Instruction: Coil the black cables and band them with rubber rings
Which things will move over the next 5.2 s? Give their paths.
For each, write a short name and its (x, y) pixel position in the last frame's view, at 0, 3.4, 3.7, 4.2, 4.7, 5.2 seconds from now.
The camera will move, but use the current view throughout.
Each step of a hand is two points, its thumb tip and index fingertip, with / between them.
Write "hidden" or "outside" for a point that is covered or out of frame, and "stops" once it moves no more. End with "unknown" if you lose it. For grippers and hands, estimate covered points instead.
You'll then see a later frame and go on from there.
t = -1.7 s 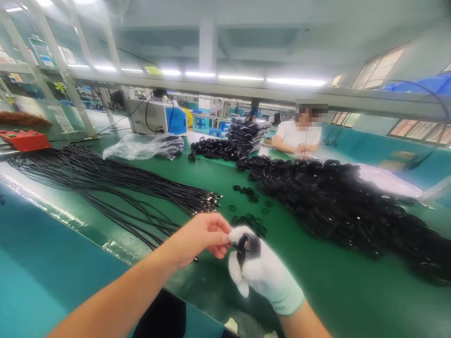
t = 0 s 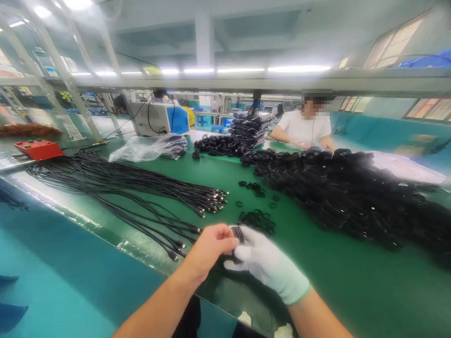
black cable: hidden (228, 253) (237, 259) (251, 210) (267, 265) (258, 256)
left hand: (241, 243)/(235, 245) (200, 222)/(208, 220) (231, 245)/(233, 253) (220, 217)/(224, 219) (241, 284)/(239, 286) (247, 223)/(245, 231)
right hand: (238, 250)/(229, 231) (223, 263)/(216, 276) (233, 266)/(212, 275) (295, 222)/(274, 220) (284, 207)/(269, 202) (260, 253)/(232, 250)

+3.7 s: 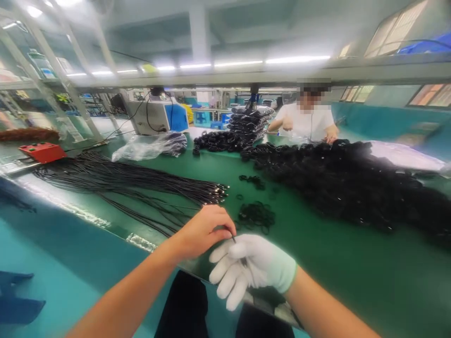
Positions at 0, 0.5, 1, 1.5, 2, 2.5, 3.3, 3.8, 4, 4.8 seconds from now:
black cable: (236, 244) (248, 200) (264, 248) (255, 240) (256, 241) (262, 233) (254, 234) (240, 251) (235, 271) (249, 231)
left hand: (230, 232)/(232, 239) (220, 209)/(224, 211) (240, 266)/(239, 269) (244, 211)/(243, 219) (247, 244)/(239, 250) (224, 227)/(224, 235) unknown
right hand: (232, 250)/(213, 259) (288, 207)/(269, 207) (279, 195)/(265, 191) (256, 236)/(230, 236) (256, 219)/(240, 216) (273, 217)/(252, 210) (258, 220)/(242, 214) (236, 240)/(226, 236) (232, 257)/(224, 261) (249, 213)/(240, 205)

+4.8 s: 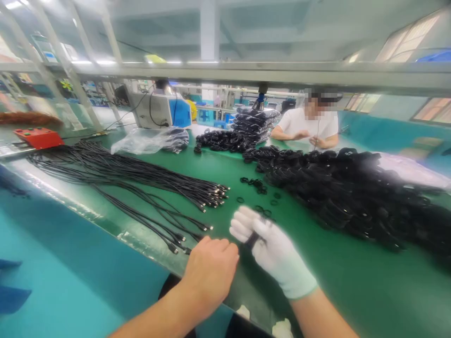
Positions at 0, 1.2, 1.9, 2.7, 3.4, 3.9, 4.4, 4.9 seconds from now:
black cable: (252, 239) (240, 274) (236, 264) (240, 271) (235, 277) (236, 251) stops
left hand: (232, 252)/(229, 265) (237, 249)/(231, 247) (227, 261)/(230, 251) (228, 262)/(241, 258) (226, 258)/(243, 261) (225, 238)/(239, 234) (223, 234)/(231, 235) (222, 239)/(230, 232)
right hand: (254, 220)/(244, 210) (240, 261)/(224, 265) (232, 280)/(219, 299) (235, 302)/(224, 322) (257, 263)/(242, 246) (227, 265)/(216, 245) (229, 247)/(218, 243) (226, 249)/(217, 249)

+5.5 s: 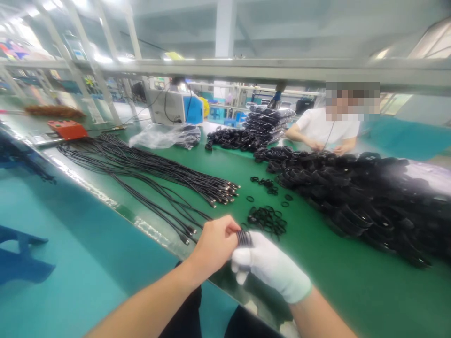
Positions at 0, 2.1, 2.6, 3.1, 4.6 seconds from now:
black cable: (244, 243) (274, 225) (253, 238) (266, 241) (251, 231)
black rubber ring: hidden (246, 241) (257, 256) (255, 252) hidden
left hand: (237, 234)/(241, 235) (235, 246)/(247, 237) (256, 266)/(262, 235) (239, 244)/(241, 255) (241, 223)/(256, 219)
right hand: (233, 257)/(232, 257) (263, 240)/(257, 220) (245, 255)/(245, 219) (257, 260)/(250, 232) (247, 249)/(240, 225)

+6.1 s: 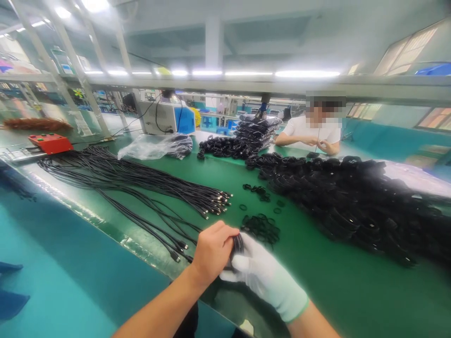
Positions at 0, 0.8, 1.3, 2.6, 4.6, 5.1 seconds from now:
black cable: hidden hidden hidden hidden (152, 254) (175, 249)
left hand: (227, 235)/(240, 235) (226, 241)/(237, 235) (231, 243)/(243, 227) (228, 231)/(233, 218) (150, 257)/(151, 252) (173, 248)/(169, 247)
right hand: (236, 260)/(228, 235) (234, 263)/(227, 237) (246, 238)/(223, 257) (243, 240)/(231, 237) unknown

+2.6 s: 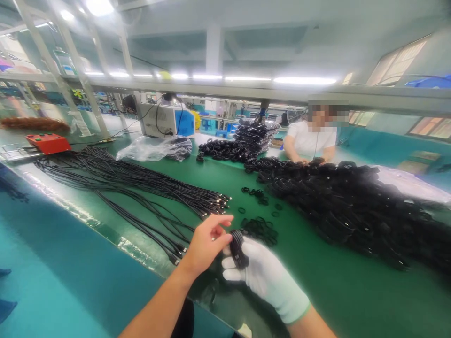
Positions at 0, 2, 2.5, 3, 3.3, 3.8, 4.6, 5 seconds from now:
black cable: hidden (151, 257) (175, 252) (219, 264) (235, 280) (238, 225) (249, 263) (258, 247)
left hand: (227, 234)/(233, 220) (149, 259)/(150, 254) (172, 250)/(168, 250) (210, 259)/(214, 260) (226, 260)/(228, 266) (211, 233)/(216, 235) (241, 232)/(243, 237) (221, 255)/(223, 261)

